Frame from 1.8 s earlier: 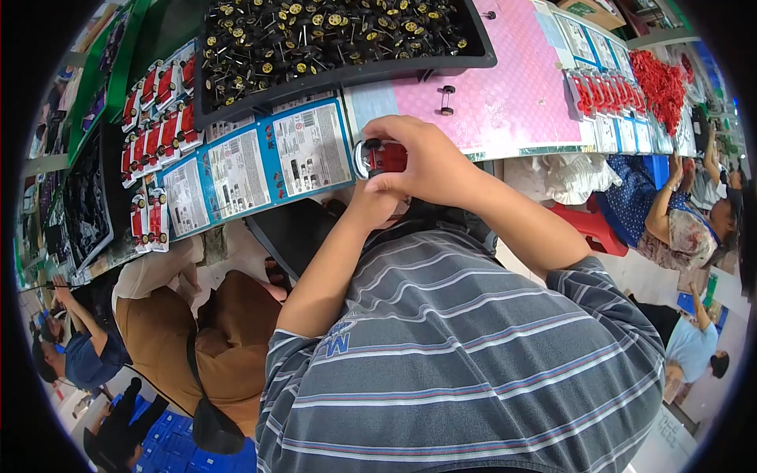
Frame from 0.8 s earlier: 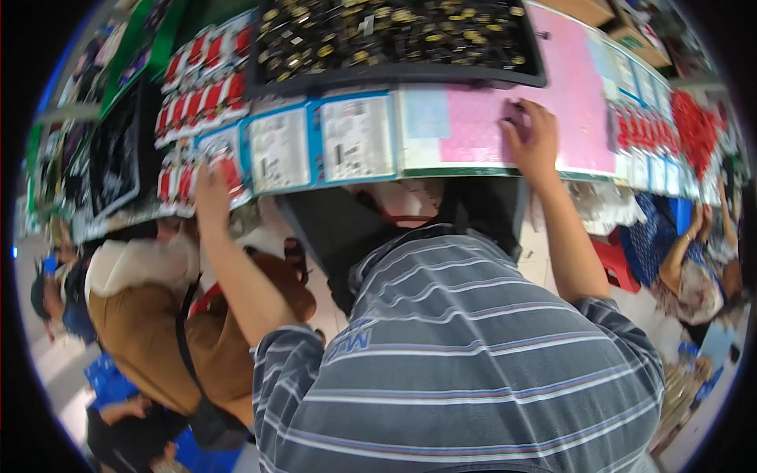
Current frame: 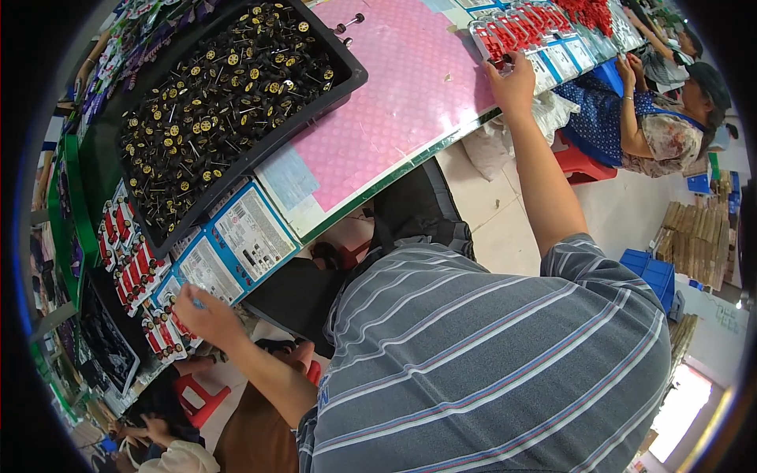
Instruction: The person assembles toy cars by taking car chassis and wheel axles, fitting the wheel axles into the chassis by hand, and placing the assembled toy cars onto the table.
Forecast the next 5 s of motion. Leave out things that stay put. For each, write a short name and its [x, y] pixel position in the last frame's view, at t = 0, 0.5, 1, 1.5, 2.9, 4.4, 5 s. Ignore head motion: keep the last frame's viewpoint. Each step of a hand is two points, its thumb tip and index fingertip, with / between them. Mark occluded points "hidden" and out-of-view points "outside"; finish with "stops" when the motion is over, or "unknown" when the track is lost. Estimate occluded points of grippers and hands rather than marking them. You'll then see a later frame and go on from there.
red and white toy car chassis: [487, 45] [483, 50] [410, 98] [316, 222] [281, 251] [317, 213] [307, 210]
axle with two black wheels: [505, 61] [500, 68] [442, 114] [332, 223] [289, 251] [287, 219] [278, 216]
axle with two black wheels: [350, 24] [350, 24] [350, 24] hidden hidden [349, 23] [289, 178]
left hand: [192, 292]/[185, 288] [246, 253]/[243, 249] [355, 213]/[350, 198] [334, 212]/[337, 191] [319, 241]/[300, 204] [330, 214]/[331, 197] [324, 208]/[332, 194]
right hand: [485, 64]/[507, 55] [480, 71]/[502, 63] [427, 123]/[441, 99] [358, 228]/[346, 186] [347, 241]/[316, 199] [353, 31]/[366, 14] [375, 160]/[370, 140]

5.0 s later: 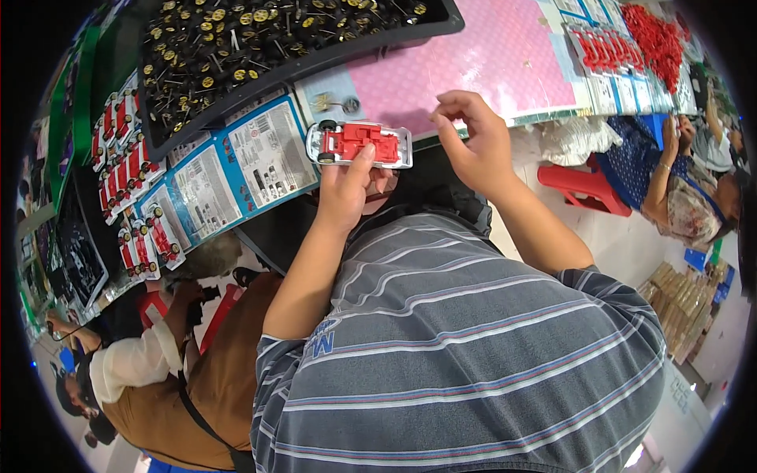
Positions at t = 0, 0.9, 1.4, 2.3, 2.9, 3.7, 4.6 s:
red and white toy car chassis: [360, 144] [272, 237] [292, 191] [309, 207] [316, 198] [315, 195] [296, 191]
axle with two black wheels: [328, 141] [250, 250] [263, 195] [288, 209] [286, 197] [290, 199] [263, 194]
axle with two black wheels: [336, 104] [211, 181] [321, 184] [337, 191] [348, 195] [342, 189] [317, 194]
left hand: [366, 148]/[376, 136] [270, 239]/[268, 213] [295, 198]/[291, 164] [330, 214]/[318, 175] [325, 206]/[319, 167] [332, 207]/[327, 181] [293, 207]/[295, 185]
right hand: [438, 117]/[440, 94] [227, 199]/[205, 173] [341, 215]/[307, 169] [322, 251]/[283, 197] [361, 234]/[333, 178] [357, 213]/[330, 170] [353, 218]/[327, 159]

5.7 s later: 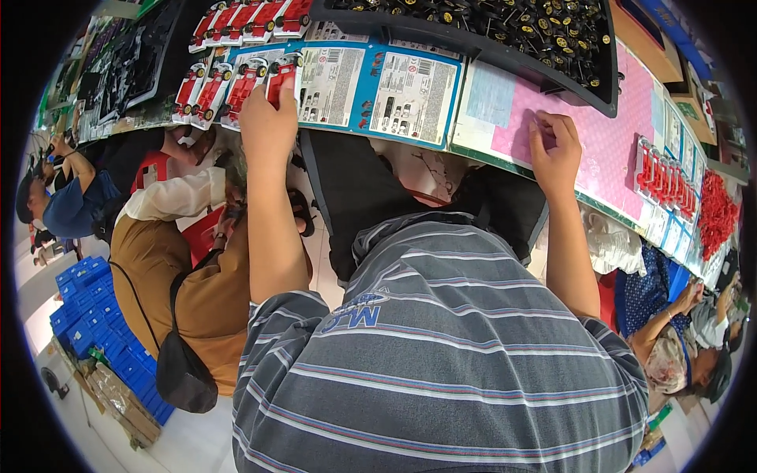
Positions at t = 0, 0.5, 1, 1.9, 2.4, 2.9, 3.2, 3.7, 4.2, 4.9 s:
red and white toy car chassis: [645, 166] [645, 166] [645, 166] [453, 130] [457, 128] [456, 134] [444, 142] [435, 118] [442, 128] [455, 146]
axle with two black wheels: [620, 83] [620, 83] [620, 83] [620, 83] [622, 111] [511, 151] [490, 158] [478, 129] [488, 139] [499, 158]
axle with two black wheels: hidden hidden hidden hidden hidden hidden hidden hidden [523, 126] [450, 142]
left hand: [289, 84]/[269, 93] [286, 108]/[249, 104] [319, 98]/[294, 82] [497, 138]/[500, 133] [491, 146]/[490, 141] [488, 154]/[489, 135] [471, 160]/[472, 135] [455, 129]/[461, 113] [470, 144]/[472, 130] [467, 191]/[480, 158]
right hand: [536, 127]/[541, 118] [535, 129]/[540, 121] [616, 173]/[626, 168] [614, 101]/[625, 85] [610, 108]/[621, 106] [481, 178]/[512, 123] [464, 190]/[489, 132] [599, 87]/[600, 75] [528, 145]/[545, 131] [448, 175]/[469, 121]

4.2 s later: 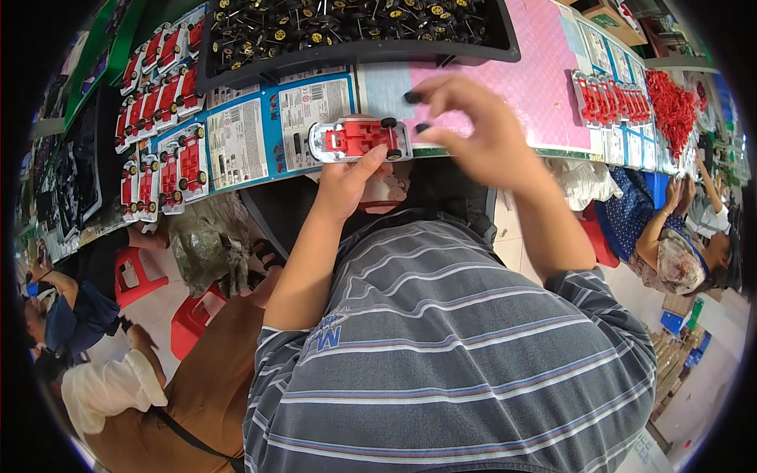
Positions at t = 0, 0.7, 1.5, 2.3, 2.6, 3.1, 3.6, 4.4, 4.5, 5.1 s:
red and white toy car chassis: [360, 140] [376, 152] [383, 162] [362, 162] [362, 166] [369, 166] [360, 165] [355, 177] [355, 177] [367, 171]
axle with two black wheels: [392, 138] [403, 153] [422, 178] [402, 170] [400, 173] [400, 171] [400, 169] [404, 176] [404, 176] [412, 172]
axle with two black wheels: [418, 112] [351, 159] [359, 162] [327, 159] [326, 165] [351, 166] [423, 171] [421, 176] [420, 174] [382, 168]
left hand: [380, 149]/[380, 133] [397, 192]/[396, 157] [404, 193]/[407, 165] [382, 184]/[381, 141] [387, 186]/[381, 143] [400, 202]/[393, 156] [385, 185]/[377, 140] [393, 203]/[372, 145] [393, 203]/[373, 144] [402, 204]/[388, 154]
right hand: [429, 128]/[440, 107] [362, 190]/[360, 131] [385, 194]/[379, 137] [414, 206]/[410, 144] [410, 201]/[405, 142] [361, 194]/[354, 137] [433, 198]/[427, 142] [432, 201]/[421, 150] [430, 204]/[421, 151] [391, 198]/[384, 138]

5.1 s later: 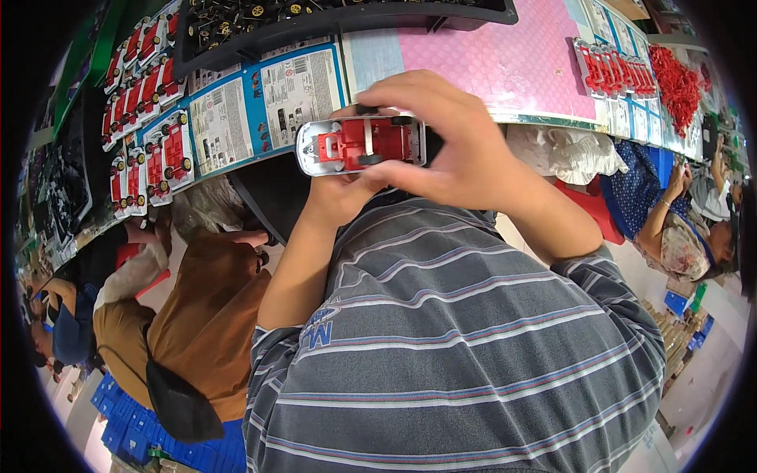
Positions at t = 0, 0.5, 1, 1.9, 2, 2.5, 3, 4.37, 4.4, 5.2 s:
red and white toy car chassis: [360, 143] [357, 139] [261, 135] [203, 139] [192, 137] [186, 137] [177, 142] stops
red and white toy car chassis: [588, 66] [588, 66] [588, 66] [588, 66] [588, 66] [588, 66] [588, 66] [496, 81] [480, 91] [352, 135]
axle with two black wheels: [174, 125] [174, 125] [174, 125] [199, 114] [196, 115] [184, 118] [173, 121] hidden hidden hidden
axle with two black wheels: [177, 168] [177, 168] [177, 168] [205, 159] [202, 160] [189, 163] [178, 166] hidden hidden hidden
axle with two black wheels: [402, 138] [336, 143] [288, 150] [206, 161] [195, 159] [190, 161] [180, 165] stops
axle with two black wheels: [368, 135] [328, 139] [236, 123] [200, 115] [189, 115] [184, 112] [176, 120] stops
left hand: [394, 175]/[378, 122] [383, 164]/[370, 116] [243, 138]/[253, 124] [222, 153]/[185, 163] [212, 152]/[177, 164] [212, 152]/[174, 163] [197, 160]/[171, 173] [412, 129]/[415, 116] [421, 127]/[430, 116] [372, 133]/[381, 116]
right hand: [380, 167]/[368, 101] [354, 163]/[340, 94] [456, 71]/[457, 58] [454, 76]/[456, 64] [455, 75]/[456, 63] [458, 74]/[458, 63] [453, 71]/[453, 62] [499, 113]/[512, 91] [484, 125]/[496, 96] outside

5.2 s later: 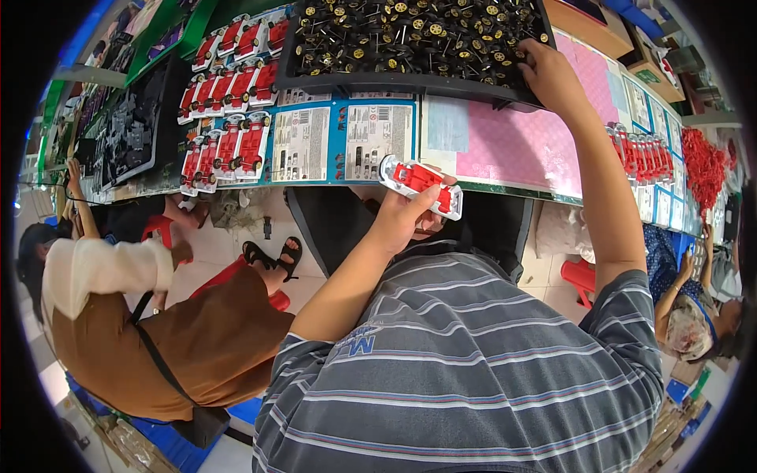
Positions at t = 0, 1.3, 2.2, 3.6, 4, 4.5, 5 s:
red and white toy car chassis: [421, 187] [418, 179] [406, 180] [403, 186] [419, 186] [409, 189] [476, 139]
axle with two black wheels: [520, 56] [448, 180] [438, 182] [482, 166] [571, 110] hidden hidden
left hand: [434, 189]/[443, 175] [435, 191]/[432, 161] [424, 195]/[421, 161] [415, 193]/[419, 164] [416, 192]/[422, 167] [411, 192]/[415, 172] [419, 190]/[412, 172]
right hand: [523, 63]/[523, 49] [447, 208]/[451, 162] [435, 212]/[435, 161] [474, 190]/[483, 146] [554, 117]/[569, 99] [450, 218]/[458, 165] [493, 172]/[509, 138]

